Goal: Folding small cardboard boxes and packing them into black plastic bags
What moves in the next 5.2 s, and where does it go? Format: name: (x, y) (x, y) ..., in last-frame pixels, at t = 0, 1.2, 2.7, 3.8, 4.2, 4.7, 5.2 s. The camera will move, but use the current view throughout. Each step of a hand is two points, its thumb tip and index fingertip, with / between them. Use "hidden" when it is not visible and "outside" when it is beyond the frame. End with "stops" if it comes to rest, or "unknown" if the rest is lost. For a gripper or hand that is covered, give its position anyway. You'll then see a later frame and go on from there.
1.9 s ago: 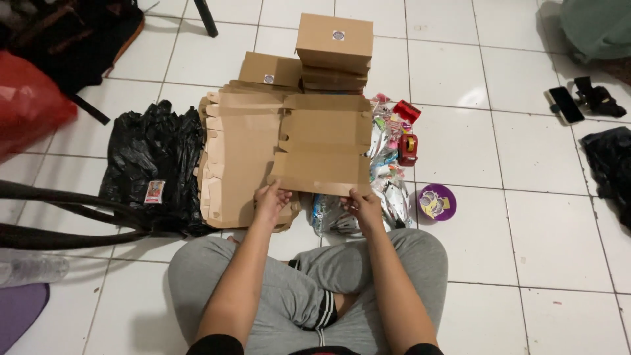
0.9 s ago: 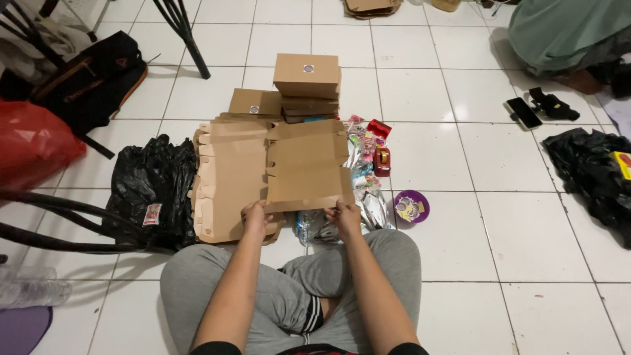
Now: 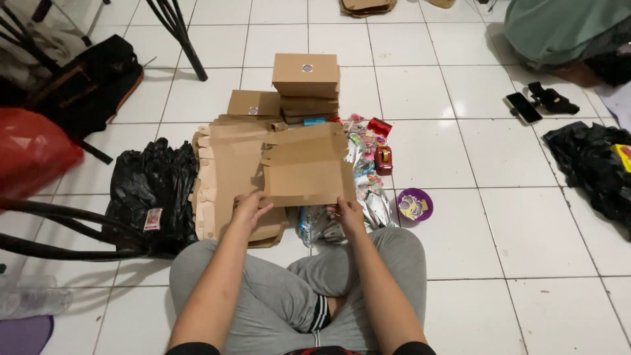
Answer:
brown die-cut cardboard box blank: (307, 166) (302, 153) (302, 149) (283, 179) (296, 171) (257, 153) (261, 170)
left hand: (263, 193)/(255, 195) (276, 192)/(279, 191) (263, 180)/(273, 187) (281, 217)/(291, 191) (278, 201)/(290, 196) (254, 178)/(263, 180) (284, 185)/(291, 196)
right hand: (339, 196)/(339, 197) (273, 200)/(275, 192) (287, 196)/(284, 194) (297, 217)/(295, 226) (260, 227)/(276, 220) (286, 201)/(317, 169) (307, 195)/(306, 198)

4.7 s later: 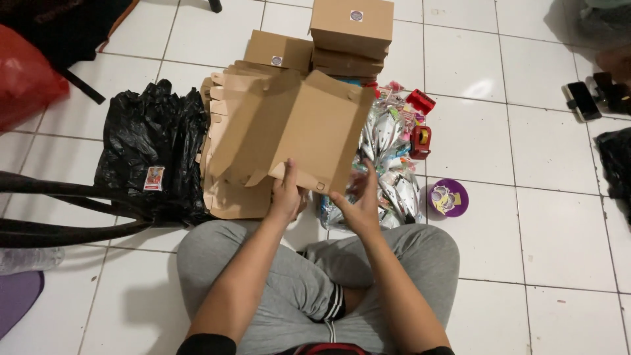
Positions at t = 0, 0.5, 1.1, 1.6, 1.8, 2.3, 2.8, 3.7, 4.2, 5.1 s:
brown die-cut cardboard box blank: (296, 133) (295, 150) (314, 138) (313, 139) (310, 142) (329, 139) (320, 144) (334, 156) (352, 146) (360, 143)
left hand: (292, 162)/(298, 163) (319, 170)/(323, 181) (325, 175)/(323, 188) (313, 166)/(328, 188) (314, 169)/(326, 192) (327, 180)/(333, 183) (316, 170)/(318, 174) (331, 183)/(332, 191) (325, 174)/(325, 173) (321, 175)/(317, 181)
right hand: (327, 194)/(365, 160) (342, 183)/(340, 186) (338, 179)/(340, 185) (362, 169)/(358, 178) (347, 174)/(346, 180) (374, 165)/(364, 175) (372, 167)/(365, 177) (333, 186)/(336, 186) (353, 182)/(354, 180) (345, 179)/(351, 181)

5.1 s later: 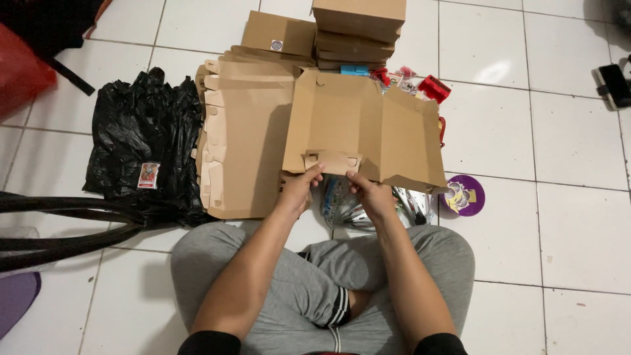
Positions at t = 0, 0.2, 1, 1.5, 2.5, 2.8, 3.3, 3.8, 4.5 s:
brown die-cut cardboard box blank: (365, 132) (360, 130) (372, 129) (361, 126) (312, 136) (284, 124) (305, 137) (318, 133) (313, 138)
left hand: (323, 166)/(319, 173) (326, 166)/(323, 177) (326, 171)/(328, 178) (332, 197)/(353, 188) (283, 135)/(290, 140) (287, 140)/(290, 145) (330, 165)/(329, 168) (333, 164)/(339, 179) (322, 159)/(336, 185)
right hand: (348, 172)/(355, 175) (346, 175)/(352, 179) (361, 163)/(358, 175) (374, 162)/(380, 158) (427, 154)/(390, 152) (339, 185)/(350, 155) (350, 167)/(346, 173) (350, 170)/(351, 177) (353, 167)/(356, 170)

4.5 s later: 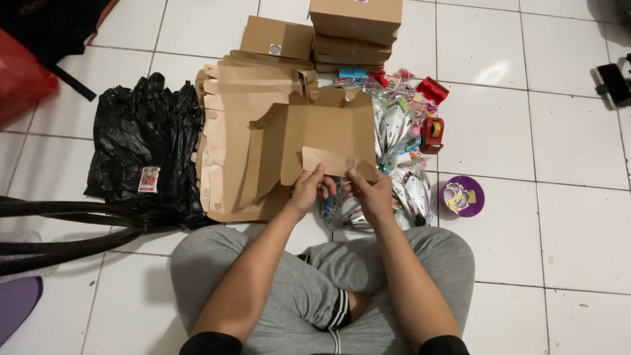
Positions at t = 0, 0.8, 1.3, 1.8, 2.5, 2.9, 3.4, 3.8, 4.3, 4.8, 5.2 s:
brown die-cut cardboard box blank: (311, 141) (333, 129) (331, 130) (332, 129) (329, 131) (348, 135) (357, 143) (361, 146) (371, 139) stops
left hand: (320, 162)/(334, 188) (312, 161)/(313, 167) (294, 155)/(308, 163) (309, 164)/(310, 163) (300, 161)/(294, 163) (322, 170)/(320, 172) (333, 173)/(331, 177) (331, 174)/(329, 178) (320, 164)/(324, 172) (309, 158)/(314, 170) (282, 155)/(311, 176)
right hand: (351, 169)/(354, 173) (364, 168)/(372, 169) (361, 168)/(367, 169) (372, 165)/(378, 167) (385, 160)/(391, 166) (352, 173)/(359, 164) (338, 181)/(345, 173) (341, 175)/(344, 185) (355, 169)/(360, 176) (360, 172)/(362, 172) (354, 173)/(358, 172)

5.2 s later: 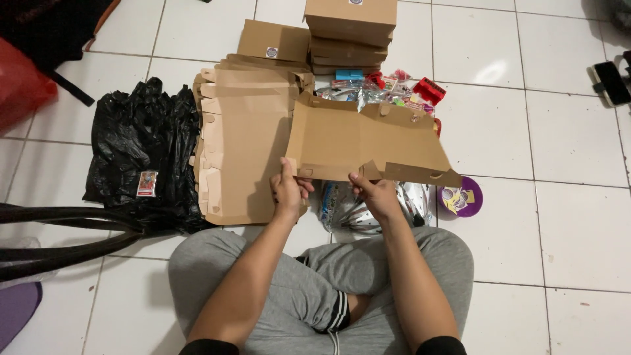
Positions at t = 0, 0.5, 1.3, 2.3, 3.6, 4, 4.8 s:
brown die-cut cardboard box blank: (367, 141) (355, 131) (299, 118) (341, 141) (356, 135) (363, 132) (369, 131)
left hand: (280, 158)/(308, 179) (308, 162)/(306, 162) (214, 129)/(225, 115) (295, 159)/(298, 150) (313, 171)/(313, 170) (324, 181)/(324, 177) (323, 182)/(323, 178)
right hand: (352, 175)/(355, 174) (344, 181)/(350, 181) (362, 174)/(370, 163) (379, 169)/(387, 156) (337, 189)/(334, 188) (337, 187)/(336, 187) (333, 184)/(334, 182)

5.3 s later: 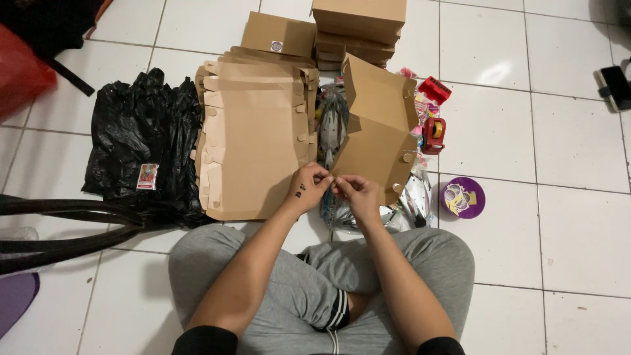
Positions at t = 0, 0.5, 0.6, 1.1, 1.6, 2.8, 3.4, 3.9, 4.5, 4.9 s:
brown die-cut cardboard box blank: (376, 128) (374, 127) (374, 127) (376, 130) (378, 132) (345, 137) (319, 127) stops
left hand: (330, 180)/(328, 177) (327, 178)/(329, 178) (326, 178)/(326, 177) (326, 178)/(329, 177) (333, 182)/(320, 166) (286, 153)/(288, 161) (343, 192)/(340, 180) (329, 175)/(331, 176) stops
right hand: (337, 180)/(339, 179) (334, 182)/(335, 178) (335, 182)/(336, 179) (338, 182)/(338, 178) (334, 186)/(335, 179) (374, 164)/(394, 153) (356, 172)/(353, 177) (345, 177)/(346, 178) stops

